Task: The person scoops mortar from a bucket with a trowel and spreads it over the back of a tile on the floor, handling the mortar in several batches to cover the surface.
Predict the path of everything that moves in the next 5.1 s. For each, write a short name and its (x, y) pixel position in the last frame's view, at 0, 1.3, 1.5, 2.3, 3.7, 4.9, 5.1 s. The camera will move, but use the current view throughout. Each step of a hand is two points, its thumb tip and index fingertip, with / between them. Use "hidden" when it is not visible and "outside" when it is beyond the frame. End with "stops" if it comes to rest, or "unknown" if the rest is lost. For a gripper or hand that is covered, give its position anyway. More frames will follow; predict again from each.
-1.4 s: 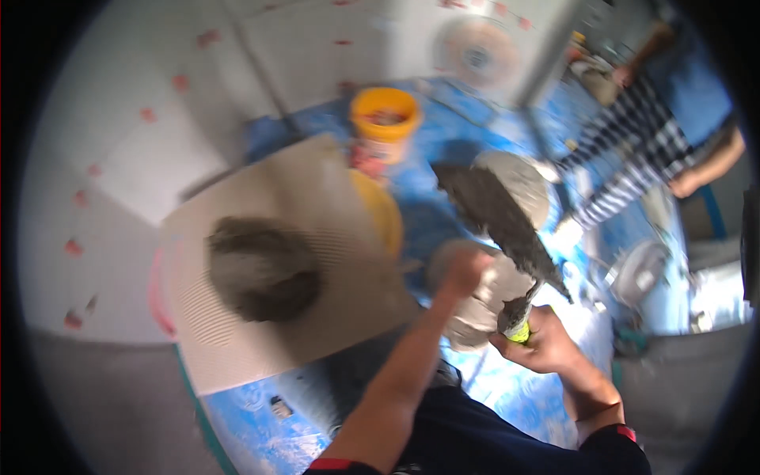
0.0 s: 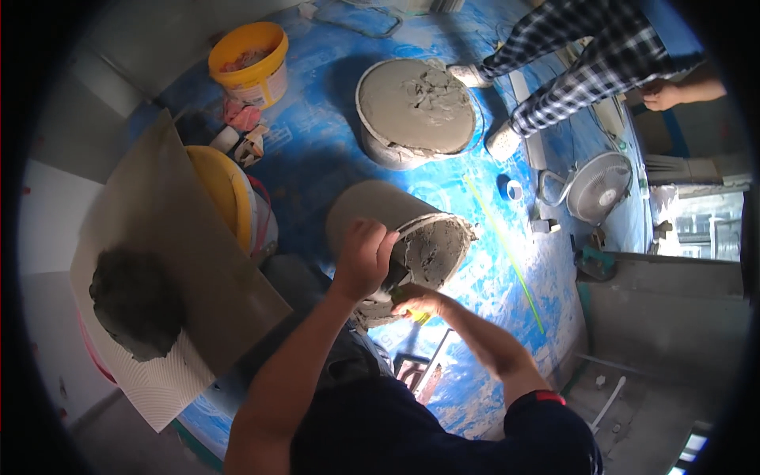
trowel with green handle: (410, 291) (202, 239) (136, 274) (477, 260) (432, 263) (529, 170) (516, 204)
grey mortar bucket: (404, 247) (405, 227) (406, 238) (405, 249) (398, 237) (390, 259) (416, 287)
left hand: (395, 234)/(387, 241) (364, 212)/(357, 215) (385, 206)/(378, 216) (377, 201)/(371, 210) (346, 203)/(342, 215) (445, 241)/(424, 241) (466, 258)/(445, 252)
right hand: (397, 312)/(399, 309) (318, 401)/(303, 372) (211, 323)/(208, 297) (465, 346)/(472, 325) (470, 326)/(467, 319) (560, 238)/(551, 238) (548, 281)/(541, 280)

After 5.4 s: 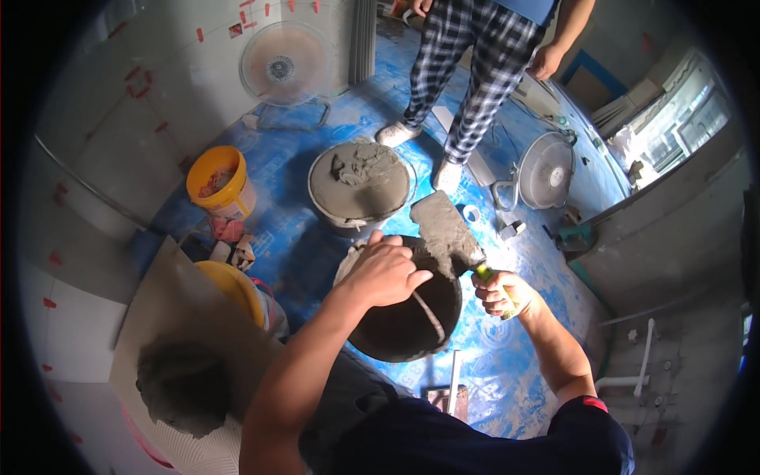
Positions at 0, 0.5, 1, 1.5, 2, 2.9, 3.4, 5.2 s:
trowel with green handle: (454, 243) (418, 307) (474, 316) (428, 293) (432, 331) (450, 173) (384, 132) (397, 296)
grey mortar bucket: (398, 303) (391, 290) (399, 288) (397, 295) (406, 306) (383, 295) (382, 300) (408, 298)
left hand: (423, 278)/(403, 278) (350, 296)/(334, 291) (342, 288)/(348, 298) (382, 267)/(377, 270) (404, 282)/(395, 290) (332, 277)/(335, 288) (343, 277)/(345, 286) (374, 275)/(371, 282)
right hand: (492, 286)/(489, 286) (472, 321)/(469, 318) (513, 323)/(509, 321) (451, 300)/(450, 291) (437, 344)/(445, 346) (451, 246)/(452, 245) (390, 187)/(400, 179) (413, 321)/(414, 320)

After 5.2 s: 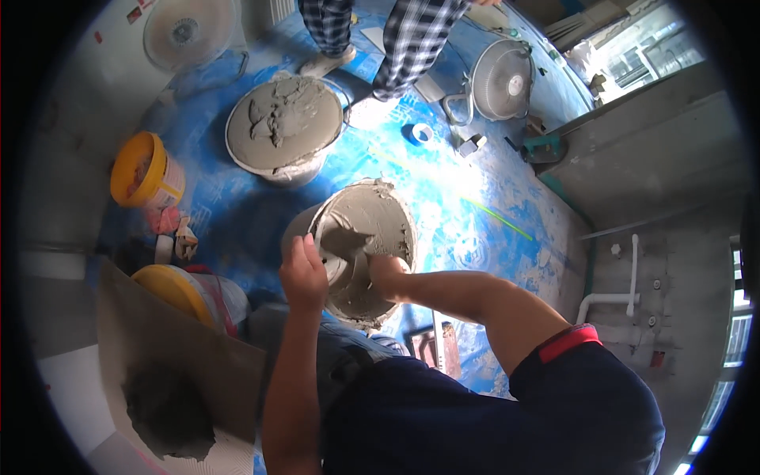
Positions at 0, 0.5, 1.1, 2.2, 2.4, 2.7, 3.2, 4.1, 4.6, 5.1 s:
trowel with green handle: (350, 243) (341, 264) (352, 258) (366, 247) (360, 264) (334, 287) (319, 289) (319, 83) (335, 130) (369, 235)
grey mortar bucket: (356, 253) (355, 263) (354, 269) (361, 264) (366, 269) (360, 275) (351, 273) (323, 253) (321, 260) (346, 267)
left hand: (309, 236)/(309, 244) (303, 246)/(302, 256) (314, 247)/(311, 254) (321, 266)/(322, 275) (315, 284)/(317, 289) (290, 297)/(294, 300) (274, 298)/(281, 299) (263, 275)/(272, 282) (264, 272)/(272, 278) (304, 277)/(307, 285)
right hand: (374, 268)/(375, 266) (368, 288)/(367, 285) (384, 290)/(387, 289) (396, 271)/(392, 268) (390, 280)/(389, 275) (372, 299)/(369, 291) (354, 308)/(350, 301) (336, 158)/(351, 145) (373, 226)/(376, 216) (382, 256)/(383, 250)

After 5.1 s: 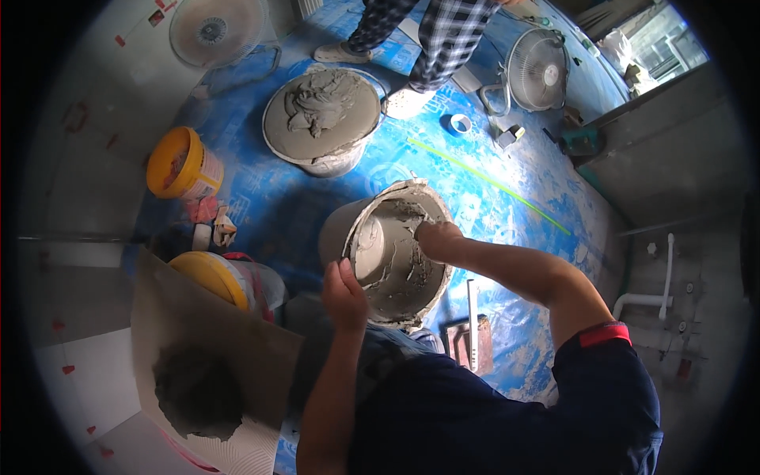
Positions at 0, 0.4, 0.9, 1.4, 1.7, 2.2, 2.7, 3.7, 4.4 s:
trowel with green handle: (413, 223) (394, 288) (366, 293) (419, 191) (209, 287) (205, 389) (300, 332) (298, 341) (314, 402)
grey mortar bucket: (389, 253) (397, 259) (398, 261) (389, 224) (424, 221) (421, 258) stops
left hand: (347, 262)/(349, 270) (340, 282)/(342, 284) (326, 282)/(331, 284) (340, 242)/(347, 252) (379, 240)/(377, 240) (280, 454)/(281, 444) (223, 455)/(225, 464) stops
right hand: (425, 245)/(427, 239) (401, 290)/(399, 298) (381, 283)/(382, 298) (482, 214)/(472, 250) (311, 316)/(308, 329) (255, 411)/(254, 386) (347, 340)/(347, 328) (345, 370)/(356, 358) (351, 407)/(373, 398)

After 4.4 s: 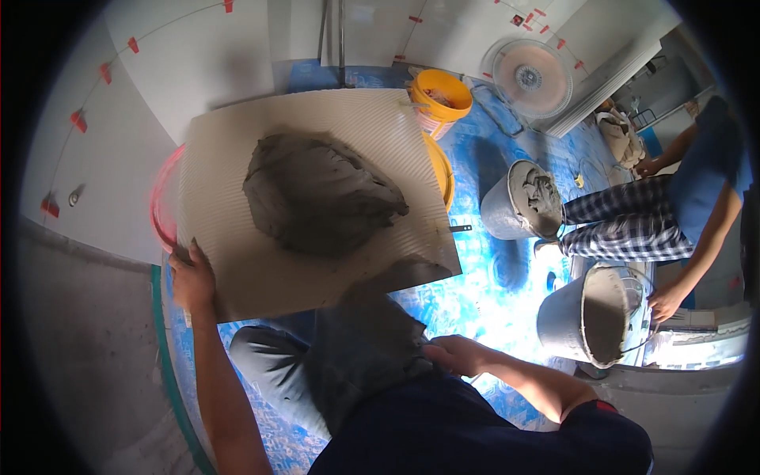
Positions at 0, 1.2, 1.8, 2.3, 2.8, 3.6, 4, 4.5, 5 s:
trowel with green handle: (386, 318) (349, 181) (395, 137) (422, 138) (443, 130) (413, 149) (304, 172) (272, 145) (338, 115)
left hand: (192, 245)/(171, 254) (195, 252)/(182, 262) (195, 248)/(183, 260) (191, 252)/(179, 264) (191, 251)/(178, 263) (186, 256)/(175, 270) (194, 252)/(183, 266) stops
right hand: (428, 347)/(434, 358) (390, 197)/(404, 168) (424, 162)/(451, 175) (445, 160)/(464, 168) (451, 154)/(468, 166) (447, 155)/(439, 181) (322, 147)/(327, 178) (303, 162)/(325, 146) (361, 131)/(393, 146)

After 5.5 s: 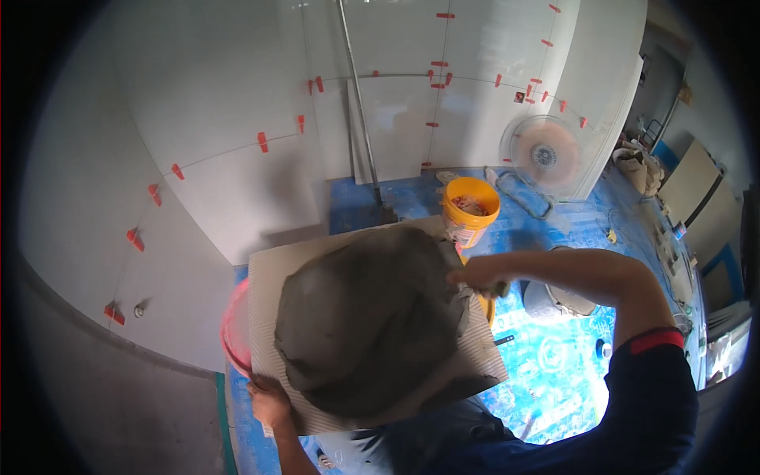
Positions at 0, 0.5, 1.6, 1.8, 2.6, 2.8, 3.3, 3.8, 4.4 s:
trowel with green handle: (433, 267) (450, 225) (401, 218) (422, 196) (436, 197) (437, 233) (326, 330) (285, 270) (381, 203)
right hand: (452, 276)/(471, 290) (480, 242)/(491, 230) (426, 220)/(444, 228) (438, 204)/(450, 204) (456, 211)/(457, 209) (456, 223)/(458, 239) (346, 315)/(359, 331) (300, 258)/(320, 268) (391, 214)/(401, 209)

